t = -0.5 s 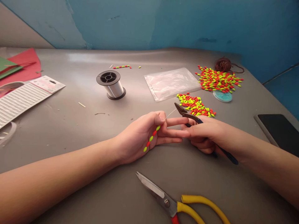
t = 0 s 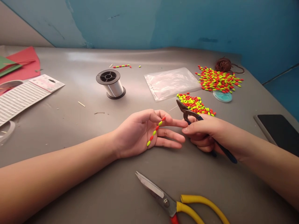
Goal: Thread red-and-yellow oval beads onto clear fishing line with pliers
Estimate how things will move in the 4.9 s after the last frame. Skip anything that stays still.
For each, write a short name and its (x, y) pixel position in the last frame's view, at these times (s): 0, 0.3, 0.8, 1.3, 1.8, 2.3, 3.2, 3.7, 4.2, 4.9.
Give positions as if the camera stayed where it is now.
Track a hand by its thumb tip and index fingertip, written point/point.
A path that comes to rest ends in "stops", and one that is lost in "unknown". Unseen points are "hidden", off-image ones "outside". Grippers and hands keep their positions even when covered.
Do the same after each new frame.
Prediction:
black pliers with dark blue handles: (200, 121) (200, 121) (200, 121) (200, 120) (201, 119) (201, 118) (202, 118) stops
fishing line strung with red and yellow beads: (156, 130) (157, 129) (157, 129) (159, 130) (159, 129) (161, 128) (162, 127) (163, 127) (163, 130) (165, 128)
left hand: (162, 121)/(170, 123) (150, 147)/(174, 120) (148, 146)/(175, 118) (157, 149)/(175, 117) (149, 144)/(175, 117) (154, 141)/(175, 116) (158, 139)/(175, 111) (163, 135)/(177, 115) (168, 129)/(179, 119) (169, 131)/(181, 122)
right hand: (181, 132)/(194, 127) (180, 131)/(199, 128) (180, 130)/(198, 127) (179, 130)/(197, 127) (179, 127)/(197, 126) (180, 127)/(198, 126) (179, 123)/(194, 126) (179, 124)/(199, 127) (181, 122)/(202, 128) (182, 120)/(203, 127)

